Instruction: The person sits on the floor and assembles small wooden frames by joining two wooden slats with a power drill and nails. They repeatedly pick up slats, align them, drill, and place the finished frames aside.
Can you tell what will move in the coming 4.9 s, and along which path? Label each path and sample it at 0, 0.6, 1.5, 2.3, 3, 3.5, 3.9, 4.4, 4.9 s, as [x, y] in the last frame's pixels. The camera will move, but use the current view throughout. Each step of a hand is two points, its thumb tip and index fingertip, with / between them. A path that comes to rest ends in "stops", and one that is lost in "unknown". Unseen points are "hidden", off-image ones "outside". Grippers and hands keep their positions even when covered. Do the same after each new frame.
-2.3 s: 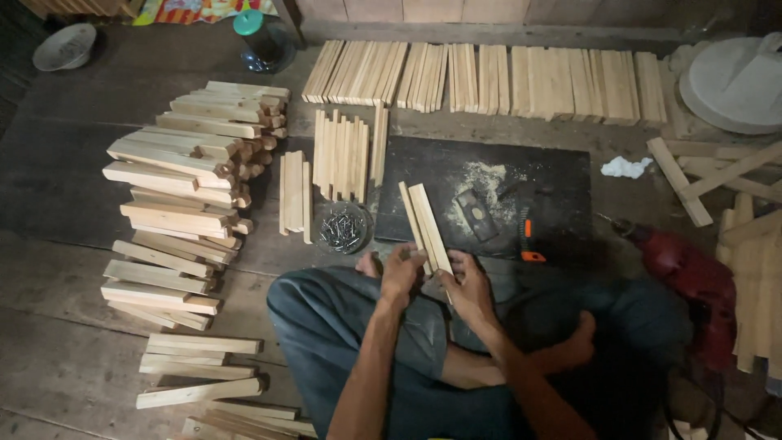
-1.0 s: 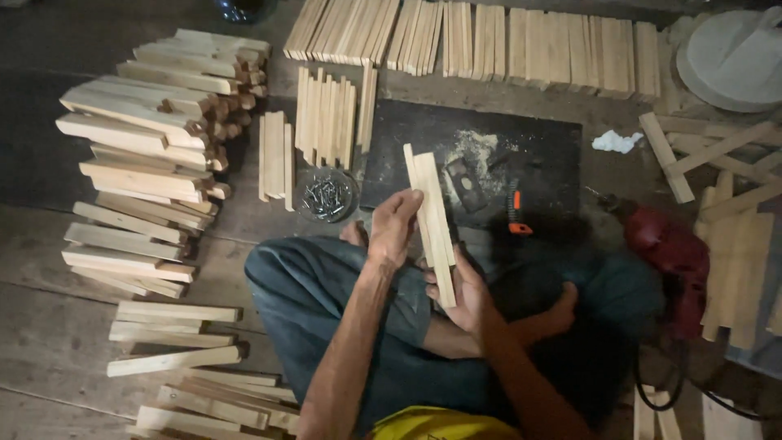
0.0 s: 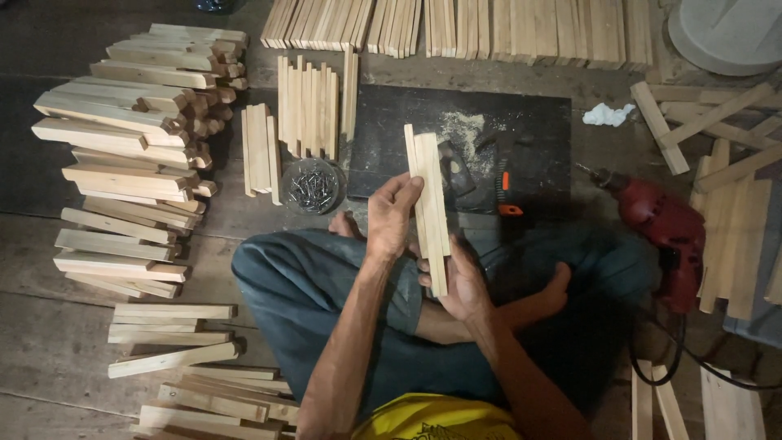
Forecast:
hinged wooden slat assembly: [429, 208] [428, 207] [426, 211] [430, 208] [403, 246] [412, 298] [412, 294] [427, 279] [423, 210]
left hand: [420, 176]/[420, 172] [418, 175]/[418, 171] [416, 180]/[415, 173] [413, 193]/[420, 188] [395, 229]/[405, 241] [368, 256]/[417, 256] [419, 261]/[429, 263] [440, 241]/[440, 250] [436, 181]/[423, 193]
right hand: [449, 235]/[430, 235] [448, 235]/[429, 237] [445, 236]/[431, 240] [441, 239]/[435, 244] [431, 271]/[434, 268] [431, 240]/[433, 227] [435, 238]/[422, 233] [461, 220]/[444, 216] [685, 265]/[687, 289]

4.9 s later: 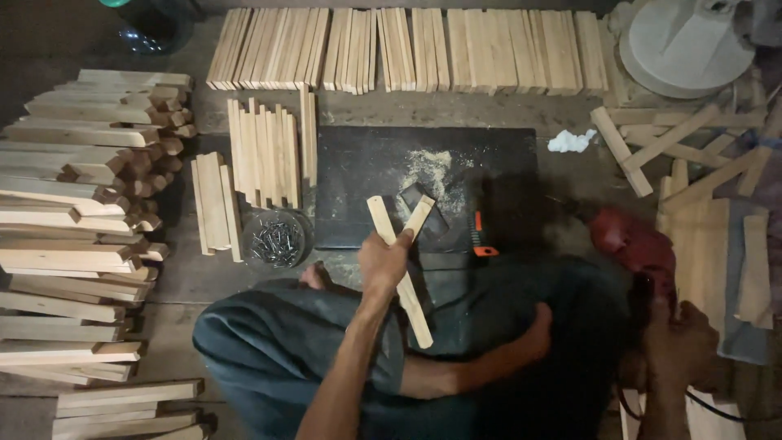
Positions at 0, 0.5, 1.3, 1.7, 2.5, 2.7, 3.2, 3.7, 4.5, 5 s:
red power drill: [635, 251] [639, 254] [640, 197] [497, 219] [496, 224] [496, 220] [484, 219] [470, 206] [476, 215] [464, 222]
right hand: [664, 295]/[668, 317] [678, 275]/[656, 278] [699, 254]/[746, 202] [526, 256]/[543, 176] [515, 261]/[533, 176] [518, 257]/[539, 172] [501, 246]/[503, 176] [489, 237]/[491, 171] [489, 244]/[512, 180] [468, 236]/[495, 188]

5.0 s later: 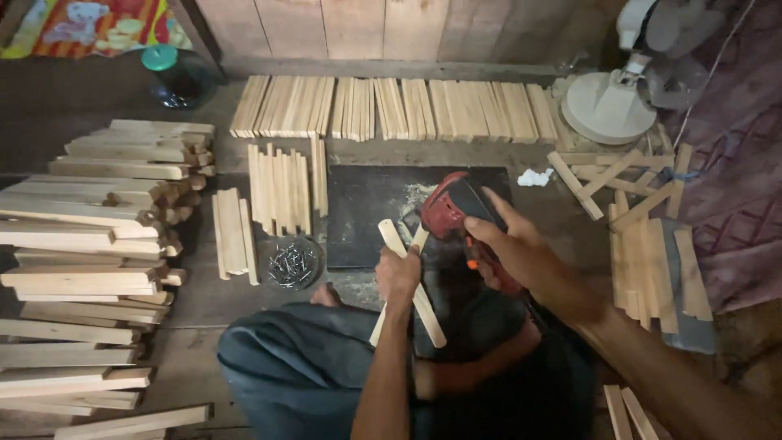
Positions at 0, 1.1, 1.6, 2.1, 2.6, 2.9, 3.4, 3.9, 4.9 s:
hinged wooden slat assembly: [409, 276] [405, 278] [407, 277] [407, 277] [408, 250] [408, 250] [412, 280] [408, 281] [406, 279]
red power drill: [462, 218] [592, 239] [594, 242] [581, 239] [592, 248] stops
hammer with orange and black handle: [470, 251] [470, 251] [470, 251] [470, 251] [470, 251] [470, 251] hidden hidden [476, 226]
right hand: [468, 222]/[483, 194] [632, 271]/[600, 262] [632, 270]/[599, 259] [597, 257]/[610, 251] [290, 262]/[288, 260] [293, 265]/[290, 264] [420, 219]/[416, 208] [430, 225]/[430, 221] [478, 242]/[478, 230]

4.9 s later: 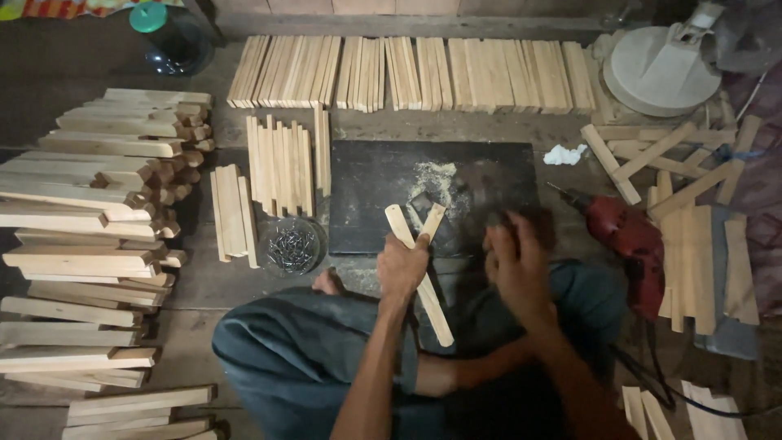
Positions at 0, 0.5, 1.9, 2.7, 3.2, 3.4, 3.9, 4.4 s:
hinged wooden slat assembly: [415, 266] [419, 265] [400, 260] [401, 258] [400, 261] stops
hammer with orange and black handle: [495, 214] [479, 230] [489, 240] [555, 259] [537, 262] [462, 245] [476, 242] [475, 251]
left hand: [426, 236]/[403, 244] [426, 235]/[403, 241] [379, 271]/[381, 263] [380, 276]/[382, 263] stops
right hand: [496, 232]/[496, 218] [478, 257]/[473, 247] [490, 282]/[487, 270] [497, 300]/[494, 298] [492, 279]/[491, 275] [465, 271]/[470, 267] [469, 267]/[477, 268] [488, 265]/[471, 282]

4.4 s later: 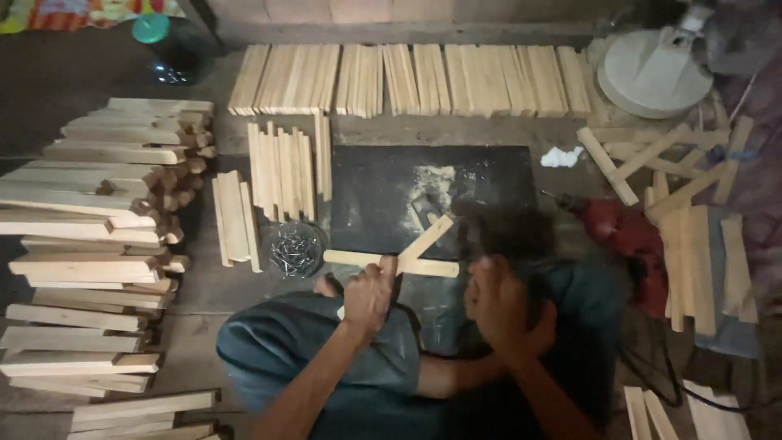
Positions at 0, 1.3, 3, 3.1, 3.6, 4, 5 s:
hinged wooden slat assembly: [401, 260] [383, 239] outside hidden hidden hidden hidden
hammer with orange and black handle: [477, 244] [427, 218] [478, 225] [476, 224] [483, 227] stops
joined pair of wooden slats: [83, 268] [83, 268] [83, 268] [83, 268] [83, 268] [94, 272] [179, 227]
left hand: [385, 274]/[383, 263] [358, 239]/[361, 256] outside outside outside [151, 286]/[170, 294] [256, 299]/[249, 295]
right hand: [490, 258]/[474, 276] [424, 222]/[429, 238] [471, 232]/[489, 230] [469, 232]/[490, 227] [473, 239]/[496, 231] stops

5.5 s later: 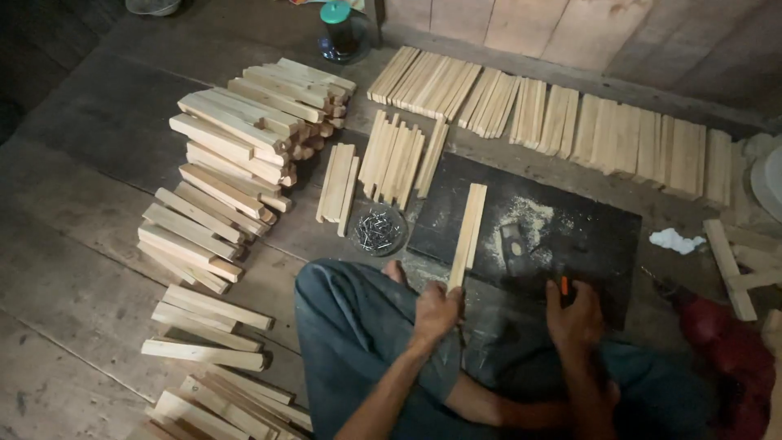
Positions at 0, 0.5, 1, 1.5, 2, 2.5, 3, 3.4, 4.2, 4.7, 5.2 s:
hammer with orange and black handle: [563, 280] [566, 277] [565, 276] [565, 276] [566, 274] [568, 275] [565, 276] [565, 279] [582, 289] stops
joined pair of wooden slats: [468, 237] [464, 241] [464, 241] [464, 241] [464, 241] [464, 241] [464, 241] [464, 241] [490, 284] [508, 297] [508, 302]
single thin wooden slat: [434, 160] [434, 160] [434, 160] [434, 160] [428, 151] [426, 150] [459, 223] [458, 218] [479, 264] [544, 213] [520, 220]
left hand: [457, 288]/[450, 294] [425, 191]/[423, 196] [427, 184]/[414, 188] [422, 187]/[418, 196] [423, 190]/[421, 196] [419, 188]/[418, 196] [452, 267]/[448, 274] [464, 250]/[444, 233] [478, 289]/[515, 263] [519, 320]/[516, 268] [516, 312]/[513, 264]
right hand: [551, 284]/[574, 285] [552, 283]/[576, 284] [549, 284]/[574, 282] [550, 281]/[572, 282] [553, 278]/[573, 281] [552, 279]/[573, 280] [548, 281]/[570, 282] [548, 282]/[572, 283] [496, 343]/[506, 322] [517, 336]/[511, 314] [507, 347]/[509, 311]

